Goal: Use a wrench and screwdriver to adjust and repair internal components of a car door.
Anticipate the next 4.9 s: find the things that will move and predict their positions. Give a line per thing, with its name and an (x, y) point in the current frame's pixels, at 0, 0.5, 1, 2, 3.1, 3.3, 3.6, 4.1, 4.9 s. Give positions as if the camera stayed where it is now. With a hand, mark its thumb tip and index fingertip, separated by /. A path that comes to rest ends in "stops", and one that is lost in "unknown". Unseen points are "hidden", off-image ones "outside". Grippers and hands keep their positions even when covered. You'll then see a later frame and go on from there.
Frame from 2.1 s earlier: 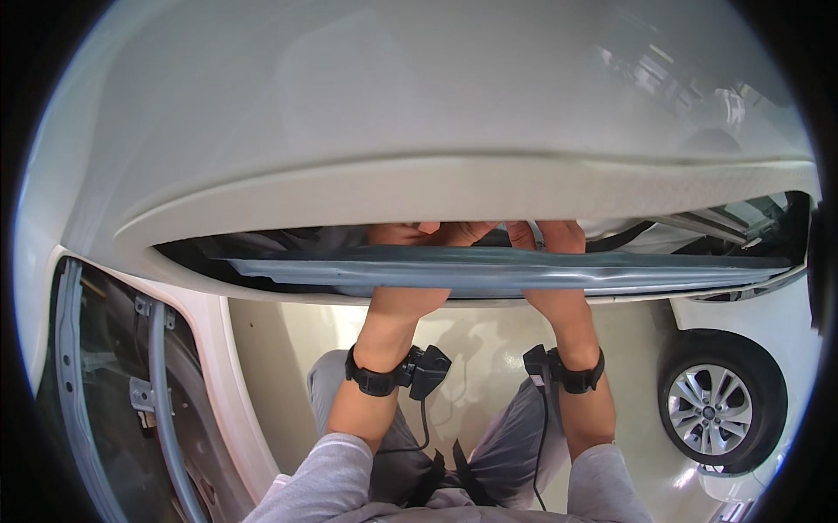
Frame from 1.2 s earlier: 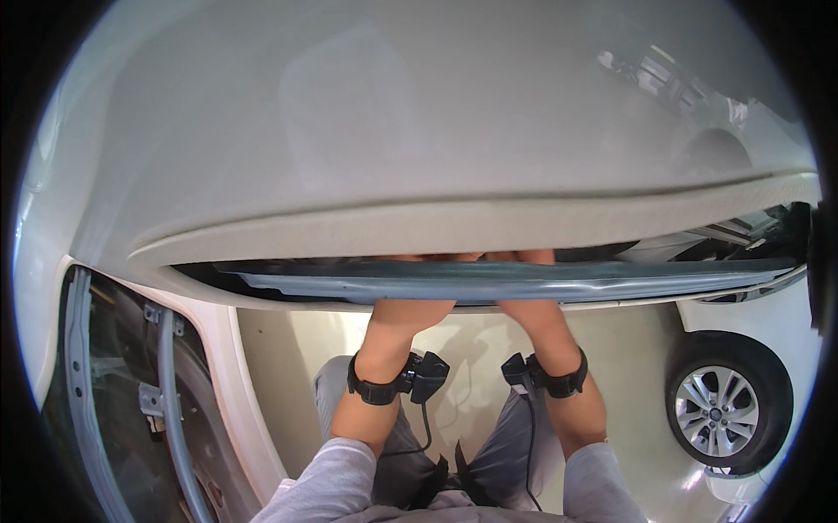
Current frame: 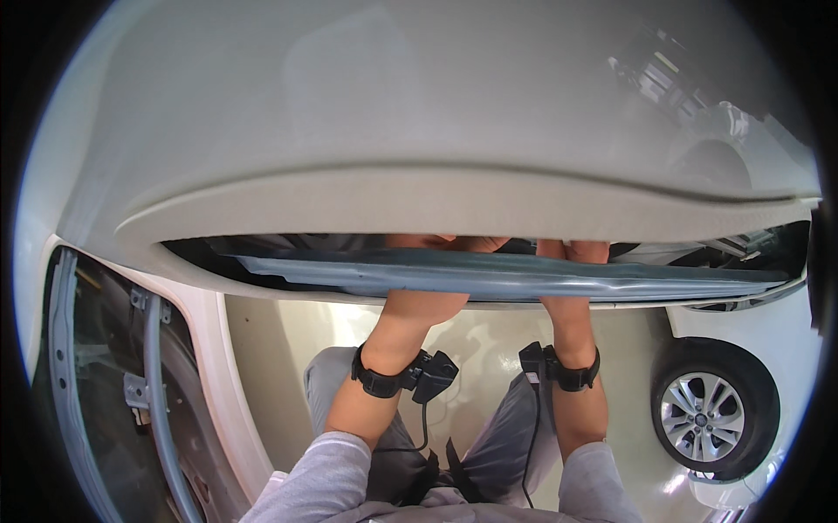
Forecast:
left hand: (495, 227)/(482, 233) (484, 231)/(469, 240) (471, 218)/(475, 193) (426, 183)/(457, 188) (423, 192)/(457, 190) (434, 197)/(465, 193) (437, 186)/(466, 180) (432, 180)/(474, 185) (443, 179)/(485, 187)
right hand: (537, 212)/(536, 204) (467, 261)/(468, 253) (517, 200)/(507, 201) (560, 215)/(521, 221) (543, 214)/(538, 243) (545, 210)/(534, 232) (556, 222)/(538, 228) (564, 218)/(541, 237) (569, 219)/(539, 224)

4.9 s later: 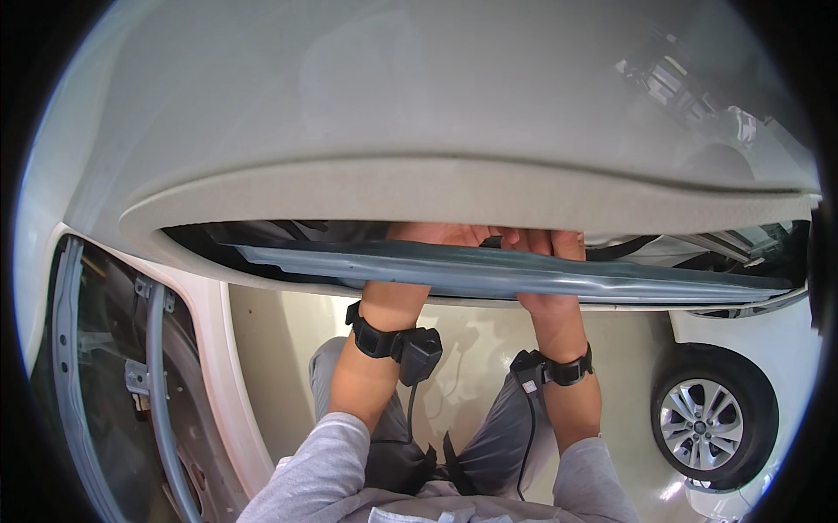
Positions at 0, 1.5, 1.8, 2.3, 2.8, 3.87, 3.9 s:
right hand: (577, 218)/(548, 222) (578, 220)/(548, 230) (580, 218)/(548, 235) (596, 211)/(529, 201) (606, 223)/(533, 219) (595, 217)/(526, 210) (594, 217)/(526, 209)

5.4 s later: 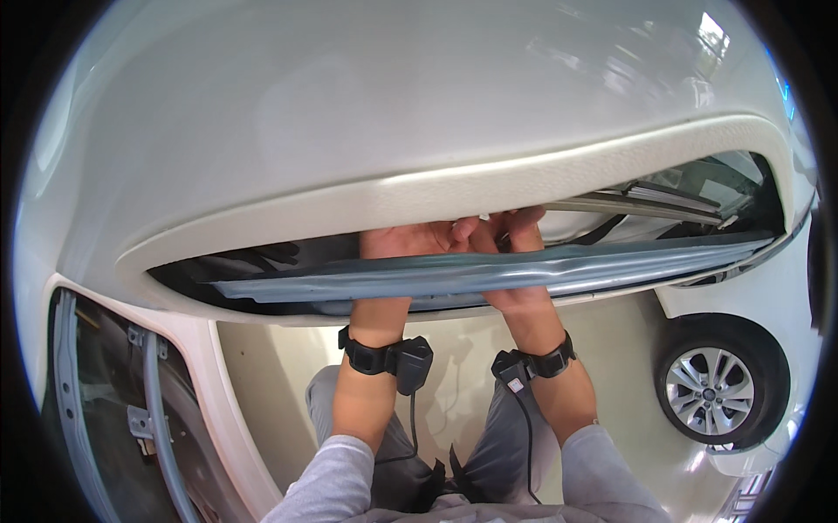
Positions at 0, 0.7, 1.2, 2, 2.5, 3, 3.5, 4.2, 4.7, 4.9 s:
small metal ratchet wrench: (504, 241) (500, 241) (500, 240) (501, 238) (450, 230) (468, 266) (473, 249) (602, 280) (622, 339) (629, 402)
small metal bolt: hidden hidden hidden hidden hidden hidden hidden hidden (638, 342) (653, 401)
left hand: (419, 189)/(458, 187) (412, 193)/(452, 188) (413, 186)/(452, 185) (427, 198)/(460, 189) (378, 191)/(388, 206) (361, 208)/(363, 223) (428, 258)/(429, 255) (526, 252)/(551, 284) (617, 336)/(625, 314) (617, 392)/(622, 382)
right hand: (558, 208)/(475, 197) (540, 207)/(475, 209) (538, 203)/(480, 207) (548, 208)/(491, 199) (510, 208)/(490, 227) (503, 199)/(481, 215) (500, 189)/(467, 191) (613, 236)/(579, 263) (621, 328)/(610, 323) (628, 388)/(626, 378)

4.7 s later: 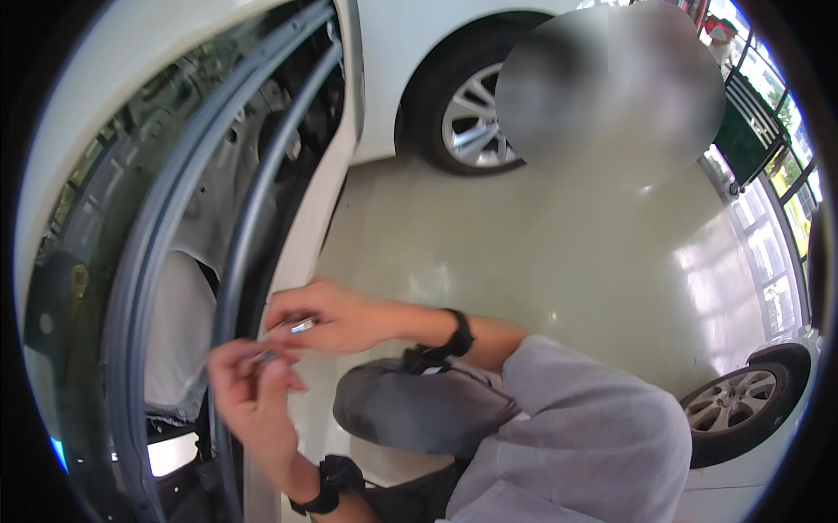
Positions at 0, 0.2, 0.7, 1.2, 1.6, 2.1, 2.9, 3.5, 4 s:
small metal ratchet wrench: (301, 326) (398, 309) (476, 283) (472, 260) (473, 270) (473, 269) (493, 279) (497, 221) hidden
small metal bolt: (267, 356) (371, 320) (437, 263) (456, 262) (461, 261) (464, 255) (464, 255) hidden hidden
left hand: (273, 358)/(259, 337) (373, 330)/(362, 322) (434, 295)/(426, 292) (275, 208)/(273, 195) (211, 182)/(222, 170) (215, 182)/(236, 176) (238, 170)/(257, 153) (234, 145)/(254, 130) (231, 139)/(253, 127)
right hand: (279, 335)/(280, 336) (375, 313)/(365, 310) (447, 290)/(442, 281) (473, 266)/(475, 262) (476, 274)/(478, 270) (477, 272)/(478, 270) (488, 281)/(491, 274) (492, 211)/(489, 213) (451, 183)/(439, 188)

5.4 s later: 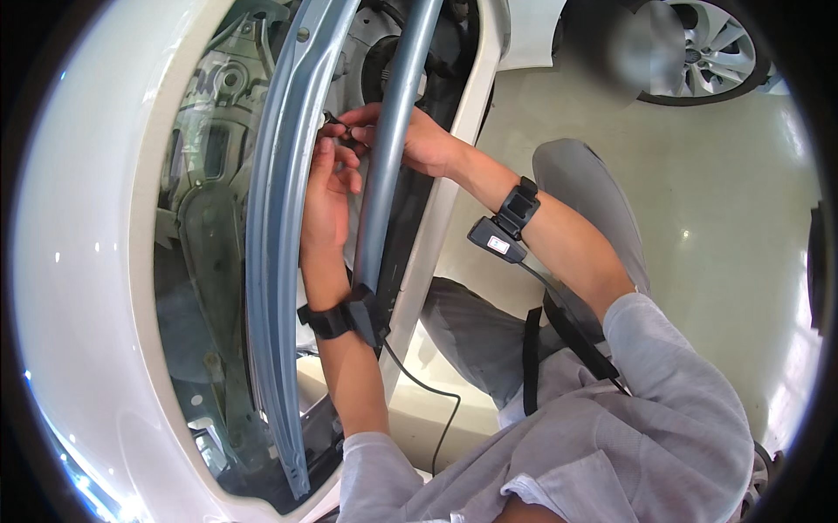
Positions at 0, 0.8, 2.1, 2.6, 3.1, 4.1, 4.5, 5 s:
small metal ratchet wrench: (346, 131) (337, 144) (345, 133) (345, 134) (347, 113) (352, 105) (355, 104) (334, 145)
left hand: (317, 143)/(330, 125) (305, 155)/(324, 156) (318, 137)/(323, 129) (318, 141)/(324, 151) (313, 127)/(321, 133) (313, 120)/(322, 102) (318, 117)/(334, 110) (313, 120)/(328, 105)
right hand: (360, 131)/(345, 124) (354, 149)/(335, 136) (357, 140)/(348, 131) (360, 144)/(354, 139) (364, 124)/(360, 115) (373, 116)/(370, 106) (367, 115)/(367, 101) (349, 169)/(350, 160)

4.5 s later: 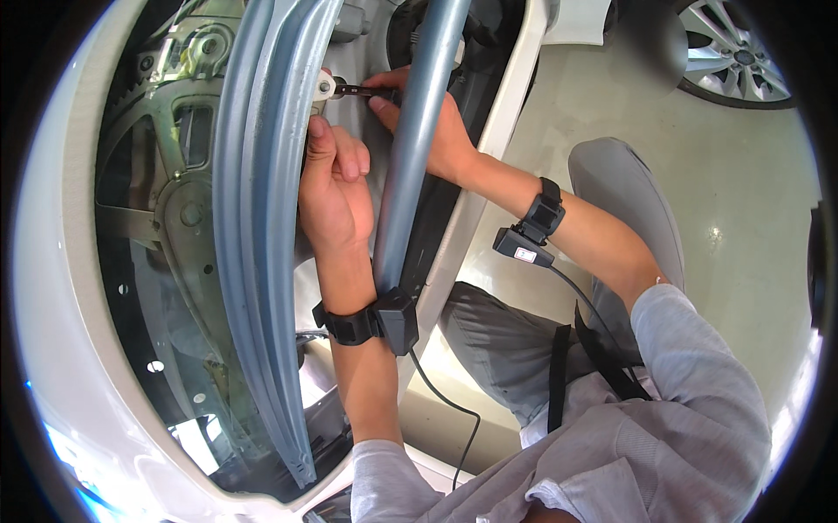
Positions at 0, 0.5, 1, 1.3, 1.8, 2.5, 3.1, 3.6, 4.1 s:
small metal ratchet wrench: (364, 90) (343, 142) (353, 124) (356, 124) (353, 131) (353, 120) (361, 100) (354, 113) (343, 148)
left hand: (315, 125)/(334, 112) (310, 124)/(330, 97) (301, 134)/(311, 107) (305, 141)/(327, 126) (313, 140)/(318, 110) (311, 148)/(309, 110) (307, 140)/(311, 91) (315, 112)/(334, 77) (302, 140)/(325, 109)
right hand: (380, 103)/(379, 86) (363, 170)/(364, 157) (371, 152)/(369, 138) (377, 137)/(368, 128) (373, 135)/(361, 143) (373, 129)/(371, 129) (386, 111)/(386, 98) (371, 134)/(372, 127) (360, 169)/(356, 160)

